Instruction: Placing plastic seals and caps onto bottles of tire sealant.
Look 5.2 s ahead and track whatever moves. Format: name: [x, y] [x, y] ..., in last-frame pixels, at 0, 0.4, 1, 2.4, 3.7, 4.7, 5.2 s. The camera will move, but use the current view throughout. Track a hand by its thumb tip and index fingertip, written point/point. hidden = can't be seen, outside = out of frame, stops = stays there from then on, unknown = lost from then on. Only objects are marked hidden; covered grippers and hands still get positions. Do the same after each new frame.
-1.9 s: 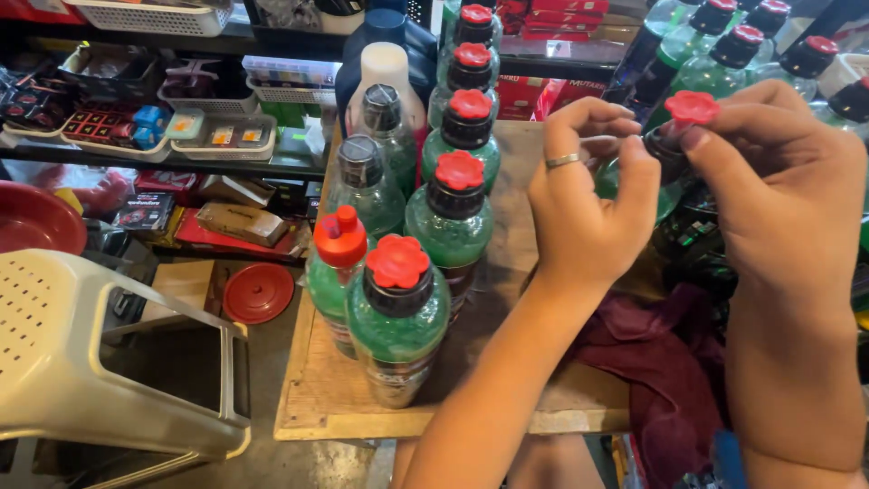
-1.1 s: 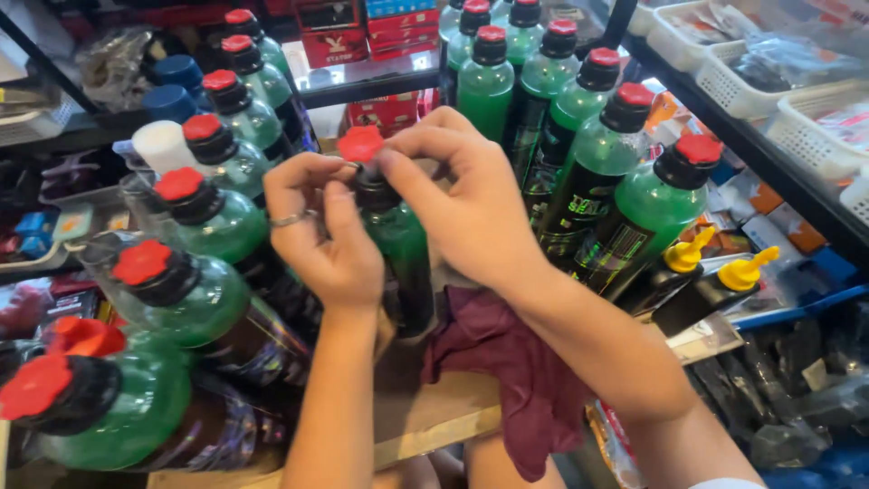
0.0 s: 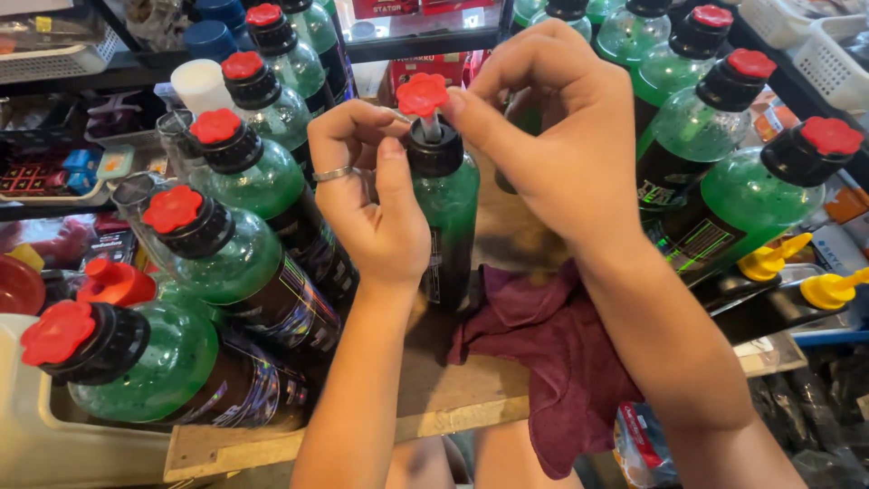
red flower-shaped cap with clear nozzle: [424, 98] [422, 97] [416, 99] [467, 88] [446, 75] [453, 59] [441, 58]
left hand: [381, 143]/[385, 121] [377, 145]/[375, 112] [410, 147]/[406, 91] [497, 197]/[458, 141] [486, 187]/[464, 137] [481, 179]/[453, 135] [475, 181]/[459, 152]
right hand: [448, 98]/[469, 112] [529, 240]/[504, 157] [501, 116]/[413, 69] [462, 70]/[466, 64] [461, 130]/[442, 107] [456, 76]/[467, 86] [470, 90]/[480, 95]

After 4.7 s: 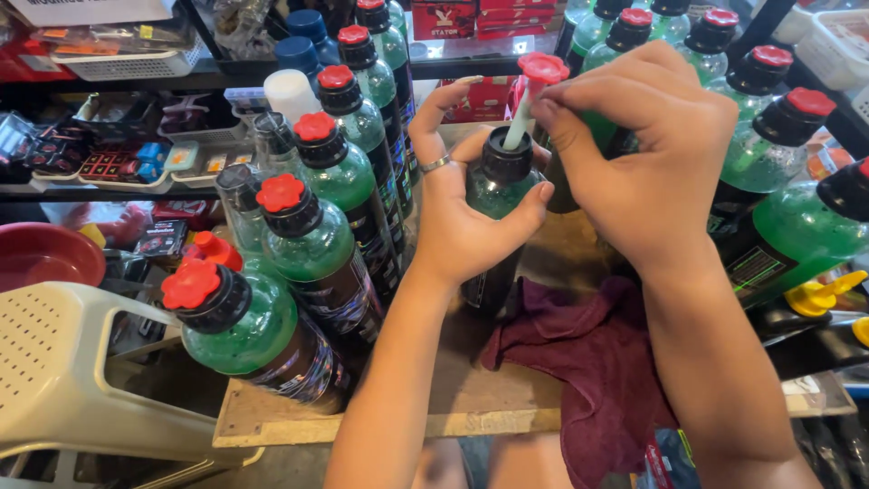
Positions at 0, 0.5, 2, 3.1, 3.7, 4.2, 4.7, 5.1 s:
red flower-shaped cap with clear nozzle: [539, 76] [528, 75] [515, 98] [538, 102] [546, 99] [537, 96] [536, 89] [542, 82]
green tire sealant bottle with black collar: [497, 211] [495, 213] [492, 235] [505, 205] [496, 244] [514, 231] [506, 221] [505, 220]
left hand: [550, 186]/[526, 145] [543, 188]/[530, 161] [477, 148]/[508, 124] [481, 153]/[512, 129] [489, 158]/[503, 117] [512, 161]/[527, 131] [506, 152]/[514, 126] [504, 151]/[517, 123]
right hand: [540, 91]/[551, 101] [550, 104]/[561, 110] [605, 91]/[600, 103] [400, 365]/[402, 356] [606, 128]/[603, 98] [538, 102]/[520, 75] [529, 122]/[521, 45] [525, 126]/[542, 27]

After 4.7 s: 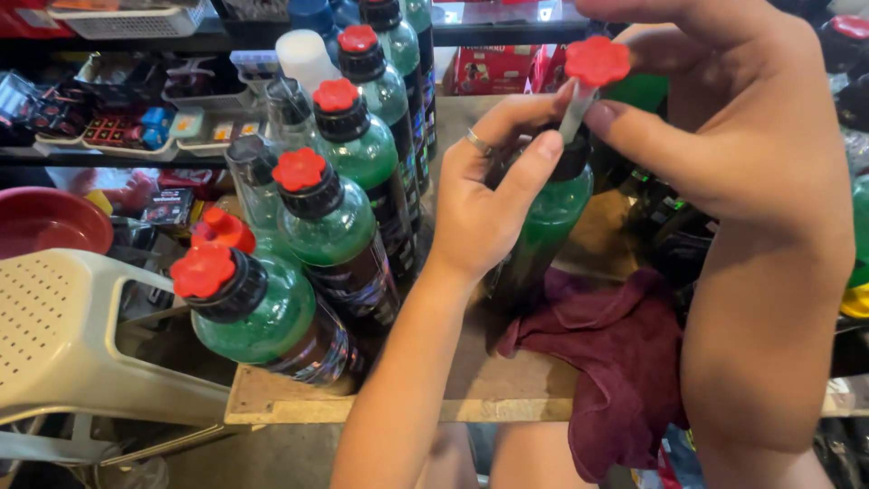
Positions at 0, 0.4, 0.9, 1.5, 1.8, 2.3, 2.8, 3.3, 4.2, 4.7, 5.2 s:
red flower-shaped cap with clear nozzle: [595, 67] [599, 59] [603, 61] [587, 57] [592, 64] [586, 62] [594, 54] [596, 55] [637, 71] [606, 54] [608, 61]
left hand: [554, 139]/[564, 109] [552, 139]/[569, 107] [550, 138]/[569, 111] [552, 138]/[565, 112] [538, 131]/[561, 100] [538, 130]/[533, 81] [538, 132]/[532, 85] [539, 131]/[528, 81] [550, 138]/[531, 80] [547, 135]/[529, 78] [545, 133]/[525, 75]
right hand: [586, 106]/[586, 12] [578, 110]/outside [578, 110]/[627, 24] [566, 117]/[632, 30] [580, 111]/[591, 5] [565, 109]/[538, 45] [574, 104]/[572, 79] [584, 88]/[554, 72] [571, 127]/[595, 115] [573, 112]/[556, 107] [579, 116]/[545, 86]

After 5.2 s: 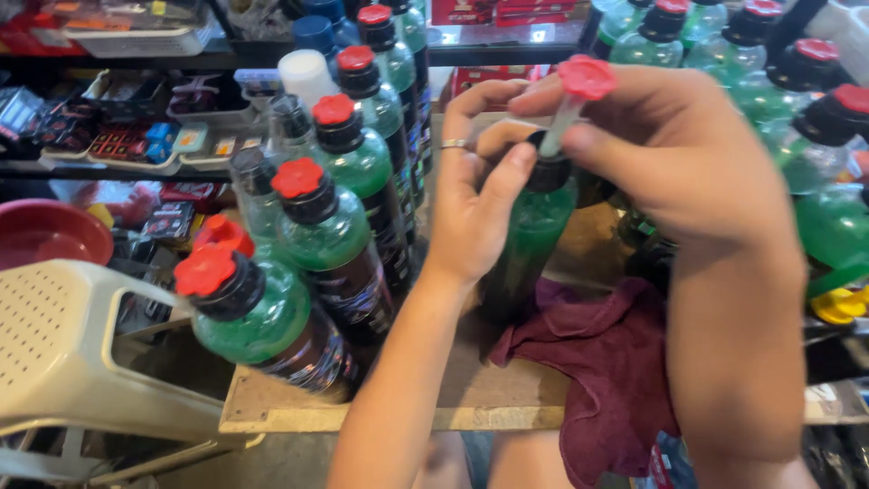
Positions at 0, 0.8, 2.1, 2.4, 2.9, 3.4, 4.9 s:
red flower-shaped cap with clear nozzle: [582, 83] [590, 76] [557, 103] [592, 110] [597, 114] [565, 88] [573, 98]
green tire sealant bottle with black collar: [532, 228] [541, 234] [556, 247] [560, 248] [563, 252] [552, 245] [524, 238]
left hand: [528, 148]/[510, 94] [533, 153]/[516, 102] [533, 173]/[505, 112] [535, 171]/[516, 116] [541, 170]/[547, 128] [545, 168]/[538, 111] [502, 149]/[522, 112]
right hand: [558, 132]/[527, 105] [545, 126]/[543, 131] [553, 146]/[547, 148] [571, 158]/[579, 158] [565, 162]/[575, 153] [537, 139]/[533, 136] [544, 148]/[531, 104]

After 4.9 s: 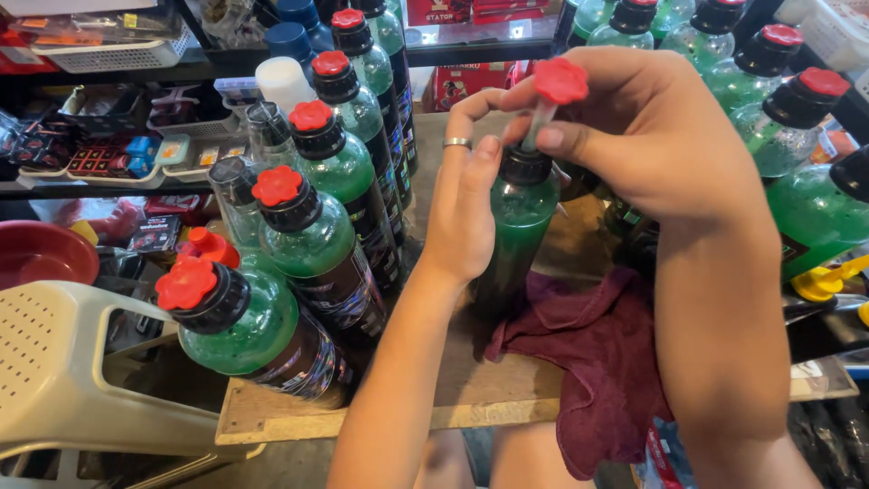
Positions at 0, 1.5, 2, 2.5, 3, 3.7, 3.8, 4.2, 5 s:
red flower-shaped cap with clear nozzle: [558, 86] [547, 86] [553, 92] [527, 115] [540, 76] [558, 80] [558, 83] [528, 73] [547, 79]
right hand: [531, 138]/[515, 94] [529, 121]/[531, 103] [544, 81]/[552, 70] [509, 121]/[515, 103] [513, 129]/[525, 63] [511, 116]/[549, 111] [510, 119]/[550, 115] [500, 121]/[511, 104] [511, 121]/[537, 110]

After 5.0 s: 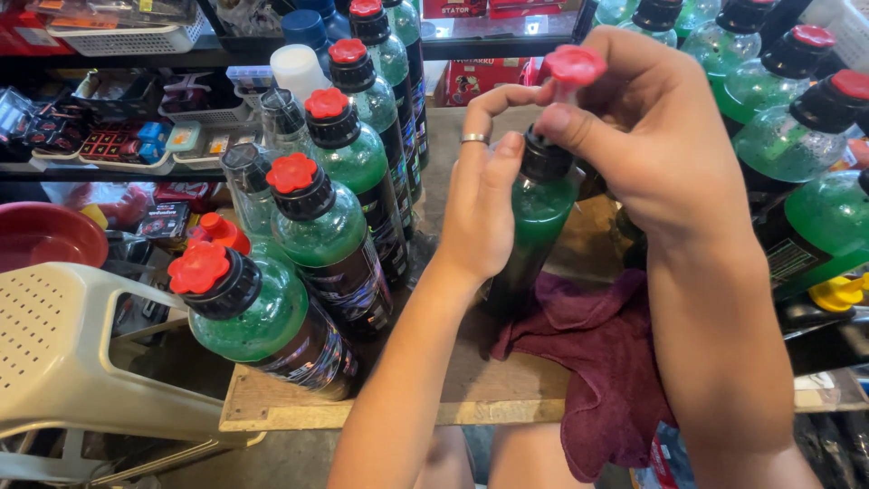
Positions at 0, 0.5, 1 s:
red flower-shaped cap with clear nozzle: [573, 69] [577, 70] [570, 108]
right hand: [533, 113]/[561, 102] [533, 111]/[563, 102] [567, 80]/[561, 66]

